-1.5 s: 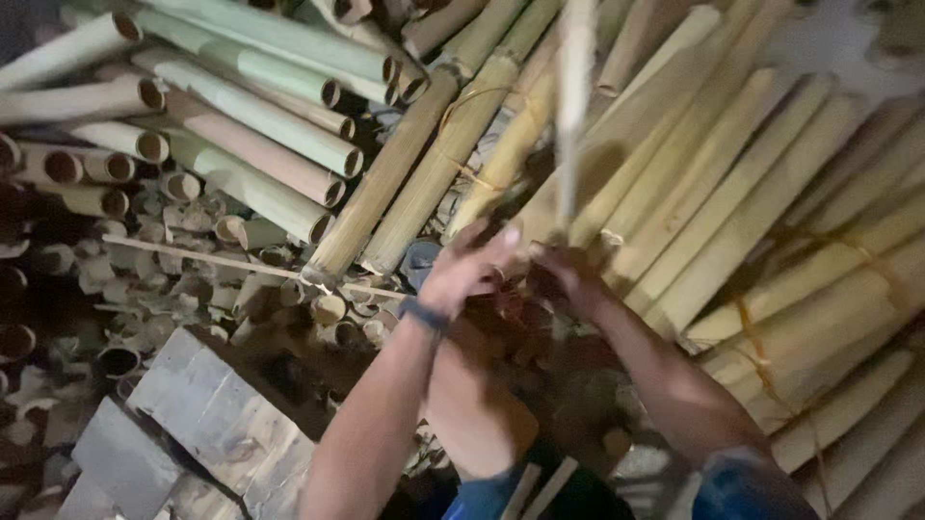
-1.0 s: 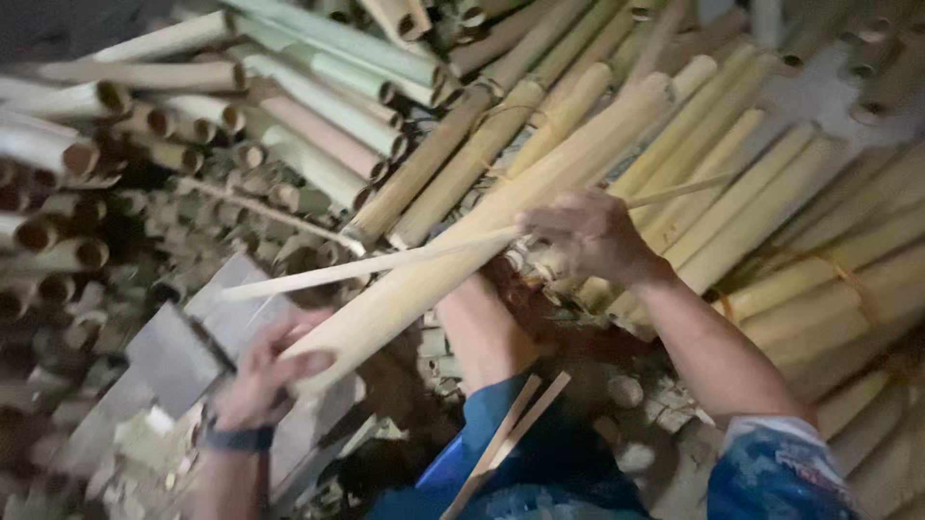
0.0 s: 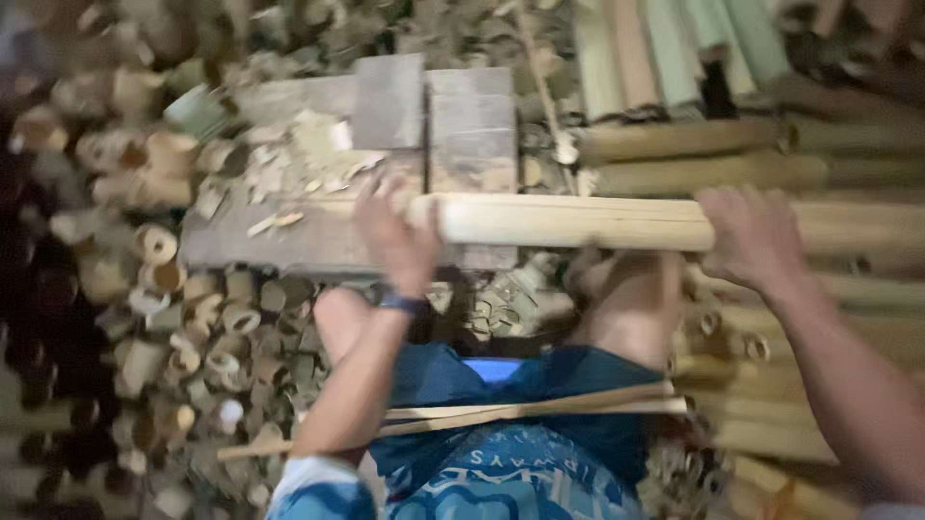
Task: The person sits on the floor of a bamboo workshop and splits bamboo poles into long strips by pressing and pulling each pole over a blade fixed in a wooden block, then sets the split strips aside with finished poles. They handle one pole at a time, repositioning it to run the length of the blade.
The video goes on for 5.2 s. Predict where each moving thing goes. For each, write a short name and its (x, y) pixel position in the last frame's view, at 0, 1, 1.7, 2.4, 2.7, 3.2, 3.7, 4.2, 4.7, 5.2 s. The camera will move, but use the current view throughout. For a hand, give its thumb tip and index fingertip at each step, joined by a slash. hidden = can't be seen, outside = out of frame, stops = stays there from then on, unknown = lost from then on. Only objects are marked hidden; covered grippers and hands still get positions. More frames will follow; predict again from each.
pale peeled bamboo pole: (694, 227) (632, 168) (629, 155) (627, 222) (607, 254) (617, 272) (746, 158) (571, 188) (630, 181) (621, 173)
thin bamboo measuring strip: (679, 211) (619, 151) (615, 140) (612, 202) (603, 242) (612, 256) (587, 212) (565, 174) (611, 166) (607, 157)
left hand: (431, 207)/(403, 188) (533, 191)/(522, 148) (534, 177)/(521, 135) (428, 222)/(408, 206) (412, 238)/(370, 223) (408, 254)/(375, 249) (315, 129)/(306, 133) (450, 143)/(478, 116) (530, 197)/(518, 186) (530, 195)/(521, 144)
right hand: (708, 251)/(706, 219) (654, 205)/(671, 165) (657, 193)/(675, 149) (654, 261)/(684, 196) (646, 254)/(657, 229) (629, 289)/(610, 273) (748, 168)/(788, 152) (647, 230)/(633, 195) (657, 209)/(661, 179) (647, 206)/(650, 167)

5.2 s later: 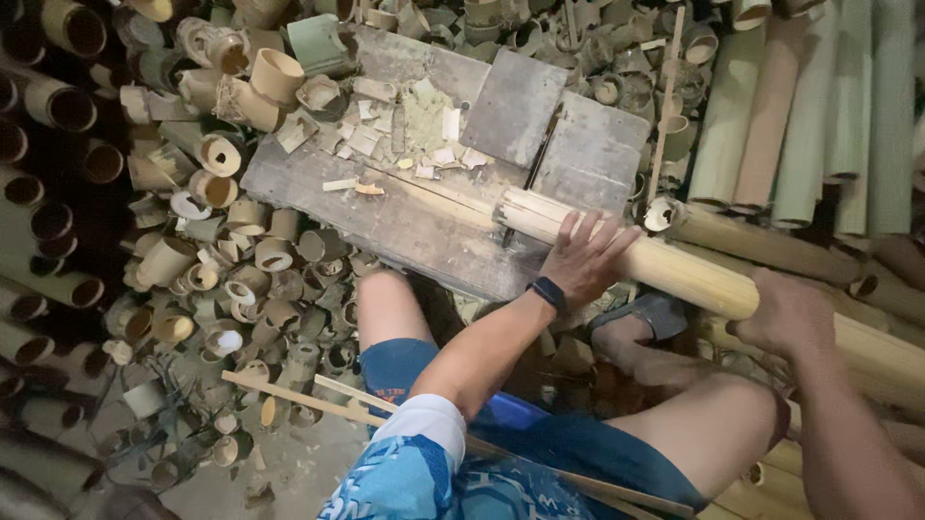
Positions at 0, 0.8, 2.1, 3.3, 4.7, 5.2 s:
pale peeled bamboo pole: (723, 292) (733, 272) outside hidden hidden hidden
thin bamboo measuring strip: (715, 270) hidden (802, 286) (712, 477) (665, 449) (740, 319)
yellowish peeled bamboo pole: hidden hidden hidden (807, 511) (680, 453) (730, 325)
left hand: (620, 273)/(641, 228) (638, 255)/(644, 211) outside (691, 401)/(699, 387) (451, 334)/(458, 321) (489, 205)/(515, 147)
right hand: (729, 328)/(747, 291) (729, 313)/(765, 277) (853, 400)/(884, 415) (715, 452)/(721, 453) (705, 491)/(733, 476) (784, 386)/(796, 356)

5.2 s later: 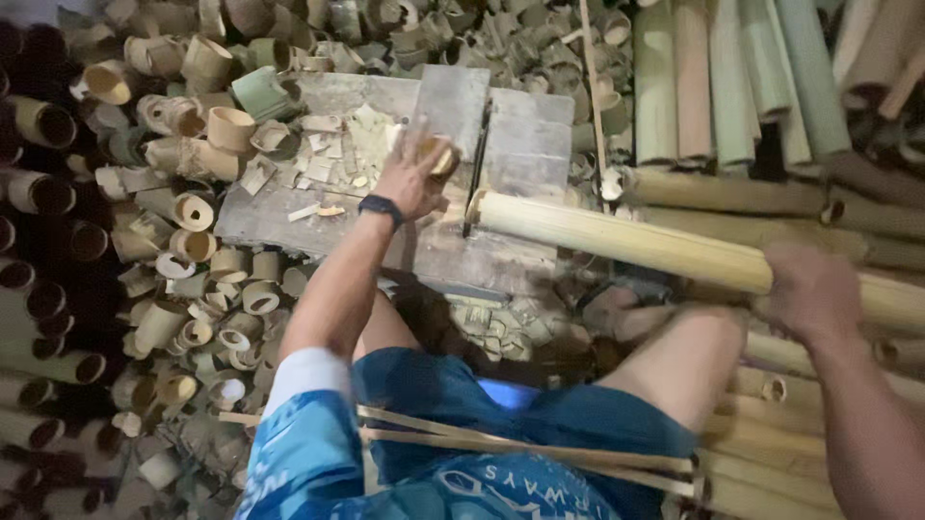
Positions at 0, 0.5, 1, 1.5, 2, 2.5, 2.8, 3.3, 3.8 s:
thin bamboo measuring strip: (701, 243) (672, 220) (680, 210) (672, 201) (690, 202) (667, 233) (652, 254) (619, 268) (670, 235)
yellowish peeled bamboo pole: (708, 263) (688, 244) (691, 235) (686, 230) (710, 232) (714, 292) (679, 276) (659, 287) (684, 250)
pale bamboo offcut stub: hidden hidden hidden hidden (462, 161) (426, 132) hidden hidden hidden
left hand: (448, 192)/(457, 133) (571, 244)/(587, 221) (596, 211)/(606, 185) (599, 217)/(608, 190) (591, 217)/(575, 163) (414, 123)/(420, 126) (463, 212)/(462, 195) (439, 219)/(424, 215) (476, 205)/(456, 197)
right hand: (756, 294)/(759, 263) (695, 259)/(703, 235) (687, 263)/(717, 228) (693, 258)/(714, 217) (714, 264)/(732, 220) (726, 329)/(748, 289) (679, 318)/(727, 274) (668, 299)/(672, 275) (727, 253)/(718, 245)

